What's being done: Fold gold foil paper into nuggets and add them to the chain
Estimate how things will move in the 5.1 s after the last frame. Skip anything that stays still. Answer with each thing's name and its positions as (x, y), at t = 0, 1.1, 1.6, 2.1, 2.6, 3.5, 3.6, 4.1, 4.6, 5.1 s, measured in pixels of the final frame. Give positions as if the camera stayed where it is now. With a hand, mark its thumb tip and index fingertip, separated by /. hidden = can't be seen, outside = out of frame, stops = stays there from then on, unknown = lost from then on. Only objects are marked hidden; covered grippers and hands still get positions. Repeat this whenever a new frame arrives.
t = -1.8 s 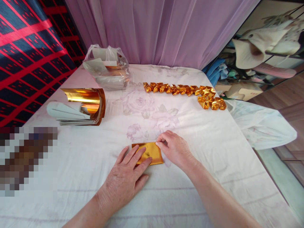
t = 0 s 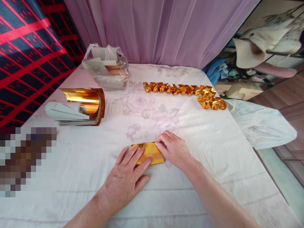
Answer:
folded gold foil sheet: (149, 153) (148, 154) (144, 158) (145, 159) (144, 159) stops
left hand: (148, 174)/(151, 159) (142, 168)/(143, 151) (130, 154)/(132, 150) (131, 154)/(131, 149) (130, 154)/(128, 157) (128, 152)/(129, 154) stops
right hand: (157, 141)/(159, 144) (157, 145)/(157, 146) (154, 149)/(152, 138) (153, 148)/(152, 139) (152, 150)/(151, 144) (152, 151)/(156, 152) (152, 151)/(156, 152) (154, 150)/(157, 152) stops

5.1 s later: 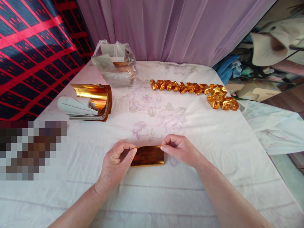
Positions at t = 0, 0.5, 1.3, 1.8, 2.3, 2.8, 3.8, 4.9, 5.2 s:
left hand: (134, 149)/(135, 151) (133, 148)/(136, 142) (133, 148)/(138, 144) (133, 147)/(137, 141) (135, 147)/(139, 149) (136, 147)/(140, 148) (138, 150)/(140, 148) (137, 150)/(140, 148) (138, 155)/(140, 148)
right hand: (161, 147)/(164, 150) (162, 145)/(163, 150) (162, 145)/(162, 149) (162, 146)/(163, 150) (163, 147)/(163, 149) (162, 147)/(156, 150) (159, 162)/(155, 151) (164, 165)/(153, 153) (163, 165)/(153, 153)

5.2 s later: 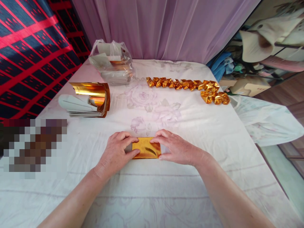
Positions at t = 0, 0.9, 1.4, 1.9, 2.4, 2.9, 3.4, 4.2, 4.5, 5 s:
left hand: (136, 148)/(138, 141) (134, 156)/(138, 142) (138, 154)/(138, 142) (138, 153)/(138, 141) (140, 154)/(138, 140) (140, 154)/(138, 141) (140, 153)/(137, 140) (145, 153)/(138, 141) (142, 154)/(138, 141) (134, 155)/(138, 141)
right hand: (160, 156)/(150, 145) (160, 156)/(150, 145) (158, 154)/(157, 150) (147, 152)/(155, 149) (146, 153)/(154, 148) (153, 153)/(154, 147) (161, 153)/(156, 150) stops

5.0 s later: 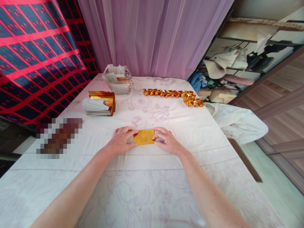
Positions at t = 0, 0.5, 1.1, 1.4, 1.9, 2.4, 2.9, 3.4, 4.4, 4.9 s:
left hand: (135, 144)/(138, 134) (135, 144)/(138, 134) (135, 144)/(138, 133) (134, 144)/(138, 133) (145, 142)/(139, 133) (138, 143)/(138, 134) (132, 142)/(136, 135) (138, 144)/(138, 142) (139, 143)/(140, 141) (140, 143)/(140, 140)
right hand: (156, 142)/(153, 140) (145, 155)/(141, 144) (155, 153)/(152, 144) (157, 152)/(154, 143) (156, 152)/(154, 144) (157, 152)/(154, 143) (157, 152)/(154, 144) (155, 145)/(155, 143) (155, 142)/(153, 138) (154, 139)/(152, 138)

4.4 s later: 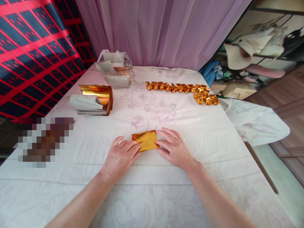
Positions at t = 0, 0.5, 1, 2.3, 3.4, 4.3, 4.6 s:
left hand: (139, 150)/(141, 147) (140, 149)/(140, 146) (137, 146)/(138, 148) (134, 143)/(132, 147) stops

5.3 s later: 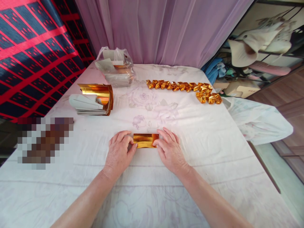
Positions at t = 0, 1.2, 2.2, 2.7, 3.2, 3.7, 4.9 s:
left hand: (133, 144)/(133, 145) (136, 152)/(146, 147) (136, 152)/(145, 147) (141, 157)/(144, 148) (142, 157)/(143, 149) (137, 155)/(137, 150) (132, 156)/(134, 150)
right hand: (160, 145)/(154, 146) (153, 144)/(154, 145) stops

